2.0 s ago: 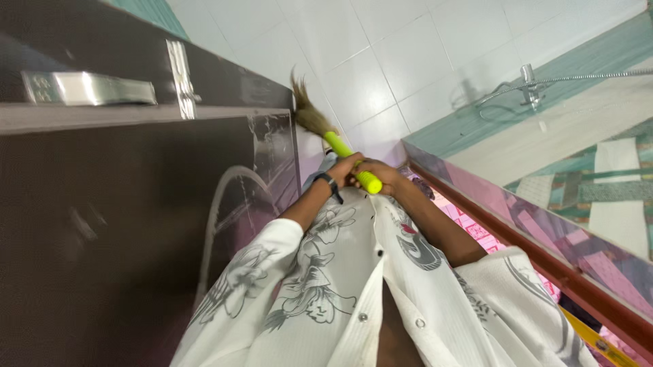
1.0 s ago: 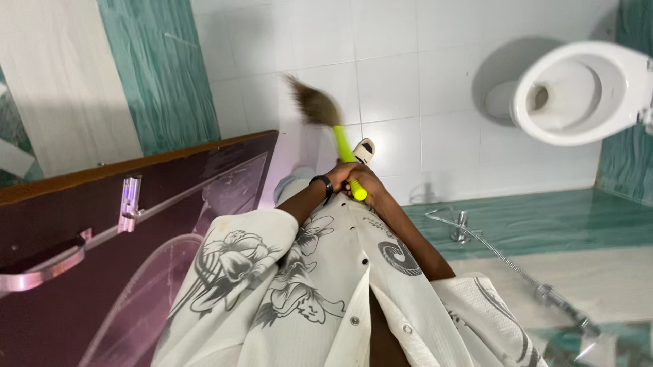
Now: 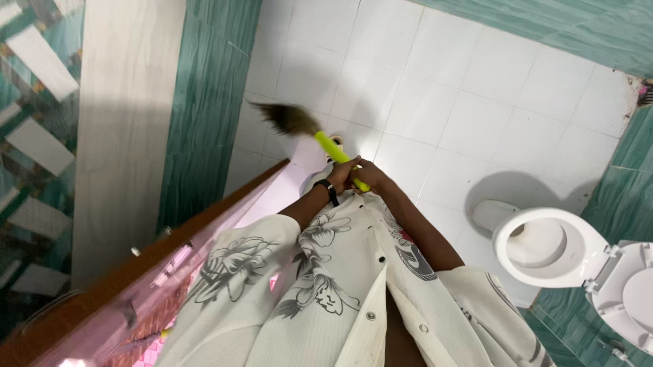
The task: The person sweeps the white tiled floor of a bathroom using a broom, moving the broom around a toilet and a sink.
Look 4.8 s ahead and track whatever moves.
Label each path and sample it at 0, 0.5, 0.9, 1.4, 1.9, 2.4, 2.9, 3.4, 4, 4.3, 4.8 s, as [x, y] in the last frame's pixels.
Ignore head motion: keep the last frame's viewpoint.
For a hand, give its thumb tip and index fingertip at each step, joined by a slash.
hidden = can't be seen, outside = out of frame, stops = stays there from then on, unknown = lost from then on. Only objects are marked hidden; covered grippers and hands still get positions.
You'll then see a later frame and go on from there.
grass broom with neon yellow-green handle: [319, 137] [324, 62] [326, 78] [381, 11] [298, 1] [431, 41] [355, 18] [508, 85] [456, 28] [582, 78] [636, 46]
left hand: [360, 157]/[359, 164] [346, 123]/[343, 120] [370, 92]/[371, 109] [383, 71]/[376, 67] [331, 41]/[329, 44] [385, 90]/[391, 94] [383, 89]/[379, 95] [472, 138]/[469, 142] [473, 90]/[470, 95] [541, 118]/[536, 123] [608, 107]/[599, 115]
right hand: [350, 175]/[348, 167] [335, 151]/[345, 118] [372, 109]/[366, 97] [367, 90]/[385, 62] [327, 52]/[327, 39] [364, 86]/[382, 78] [383, 98]/[381, 81] [462, 135]/[472, 129] [482, 99]/[476, 83] [536, 112]/[542, 112] [579, 113]/[582, 102]

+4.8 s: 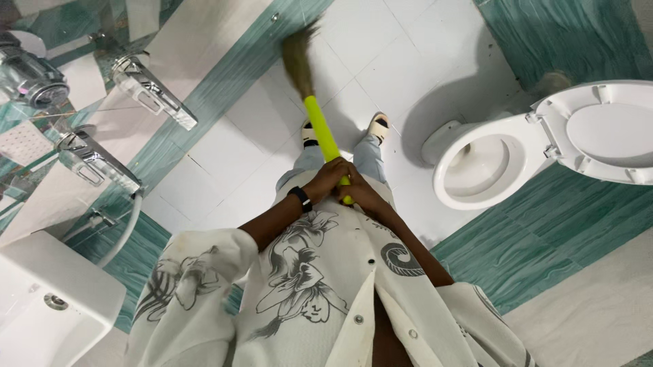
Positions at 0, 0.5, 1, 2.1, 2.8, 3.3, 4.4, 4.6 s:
grass broom with neon yellow-green handle: [314, 108] [381, 117] [404, 105] [284, 203] [210, 203] [205, 283] [194, 324] [177, 325]
left hand: [347, 168]/[351, 173] [413, 154]/[414, 159] [422, 153]/[424, 158] [318, 194]/[327, 187] [281, 186]/[261, 179] [232, 243]/[221, 240] [185, 276]/[179, 277] [181, 279]/[175, 281]
right hand: [337, 192]/[337, 164] [407, 174]/[403, 157] [405, 174]/[402, 166] [330, 218]/[313, 206] [275, 199]/[271, 196] [236, 248]/[234, 248] [176, 283]/[180, 288] [177, 289]/[177, 293]

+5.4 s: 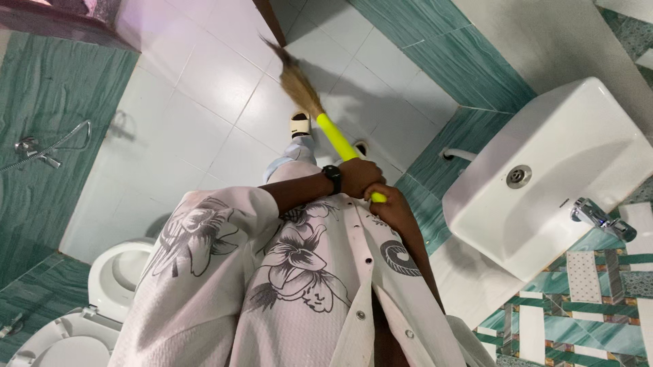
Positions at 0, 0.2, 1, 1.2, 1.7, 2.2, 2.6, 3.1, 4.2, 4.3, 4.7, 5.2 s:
grass broom with neon yellow-green handle: [323, 121] [369, 112] [331, 150] [362, 143] [216, 172] [231, 101] [166, 145] outside [152, 89] [155, 94] [143, 90] [196, 140]
left hand: [371, 195]/[376, 188] [384, 188]/[393, 183] [378, 205]/[382, 199] [378, 204]/[386, 200] [292, 192]/[294, 185] [283, 154]/[284, 148] [251, 143]/[250, 133] [215, 29]/[210, 12] [234, 96]/[236, 87] [233, 103]/[233, 94] [219, 87]/[212, 70] [204, 177]/[198, 167]
right hand: [372, 210]/[368, 200] [383, 203]/[381, 192] [384, 217]/[380, 211] [374, 220]/[373, 214] [298, 206]/[289, 201] [274, 174]/[271, 167] [245, 142]/[239, 142] [201, 46]/[193, 38] [224, 102]/[213, 99] [228, 109]/[216, 109] [211, 70]/[201, 75] [207, 139]/[208, 146]

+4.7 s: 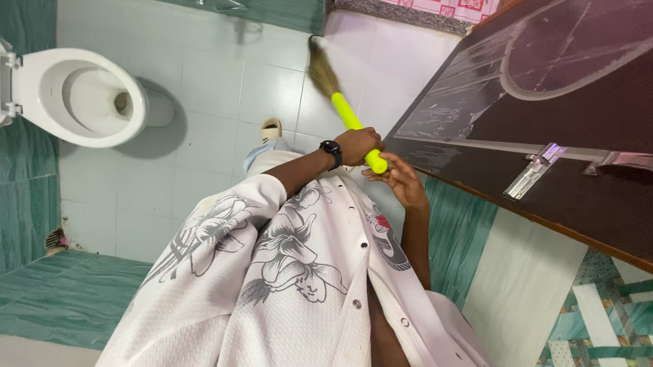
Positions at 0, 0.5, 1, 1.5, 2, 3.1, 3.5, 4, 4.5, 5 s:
grass broom with neon yellow-green handle: [340, 102] [310, 149] [204, 107] [284, 106] [224, 77] [237, 113] [303, 109] [193, 217] [206, 178] [189, 201]
left hand: [368, 162]/[379, 154] [286, 174]/[294, 166] [247, 166]/[254, 154] [272, 141]/[276, 131] [264, 121]/[268, 110] [304, 145]/[303, 136] [298, 164]/[305, 150] [246, 225]/[238, 216] [259, 219]/[252, 210] [233, 191]/[228, 190]
right hand: [393, 173]/[381, 159] [308, 149]/[299, 150] [267, 142]/[263, 147] [287, 116]/[284, 120] [270, 106]/[270, 112] [303, 121]/[297, 129] [301, 130]/[297, 133] [238, 190]/[237, 198] [251, 179]/[247, 185] [232, 185]/[238, 192]

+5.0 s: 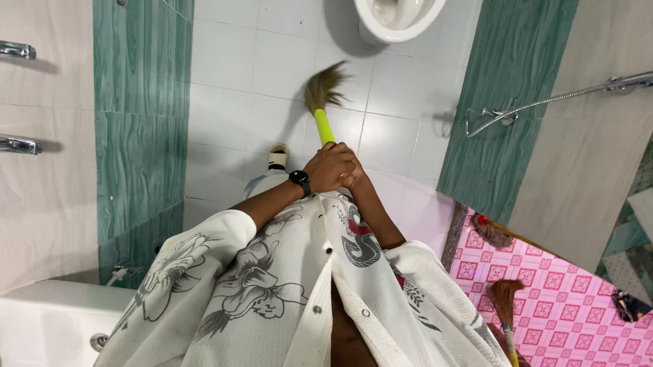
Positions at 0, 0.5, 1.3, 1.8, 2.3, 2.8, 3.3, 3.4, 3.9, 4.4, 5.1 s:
grass broom with neon yellow-green handle: [320, 115] [358, 98] [274, 32] outside outside outside [218, 161] [221, 183] [235, 95] [214, 148] [231, 32]
left hand: [347, 180]/[348, 176] [387, 194]/[389, 191] [299, 93]/[302, 92] [327, 56]/[325, 54] [337, 0]/outside [297, 42]/[302, 41] [261, 123]/[271, 127] [260, 140]/[267, 142] [289, 104]/[292, 104] [265, 119]/[262, 135] [288, 44]/[277, 54]
right hand: [331, 148]/[323, 151] [370, 151]/[361, 151] [288, 66]/[283, 67] [317, 27]/[310, 35] outside/[314, 7] [339, 11]/[335, 13] [280, 130]/[280, 134] [276, 150]/[281, 151] [290, 125]/[296, 128] [283, 126]/[285, 127] [285, 59]/[285, 64]

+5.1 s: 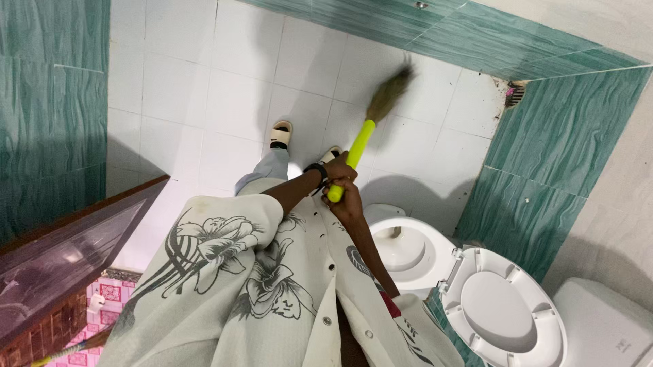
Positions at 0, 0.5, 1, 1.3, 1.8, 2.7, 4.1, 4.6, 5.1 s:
grass broom with neon yellow-green handle: [368, 126] [300, 110] [278, 129] [279, 99] [118, 125] [99, 32] [138, 69] [323, 113] [185, 57]
left hand: [353, 176]/[350, 159] [318, 170]/[304, 159] [300, 163]/[299, 166] [279, 155]/[279, 144] [202, 150]/[195, 154] [154, 84]/[143, 81] [190, 124]/[176, 118] [284, 161]/[293, 140] [206, 125]/[201, 109]
right hand: [337, 182]/[334, 180] [308, 186]/[304, 187] [282, 174]/[280, 177] [257, 167]/[254, 173] [190, 172]/[193, 167] [158, 112]/[157, 113] [177, 144]/[180, 145] [250, 162]/[258, 159] [188, 144]/[196, 141]

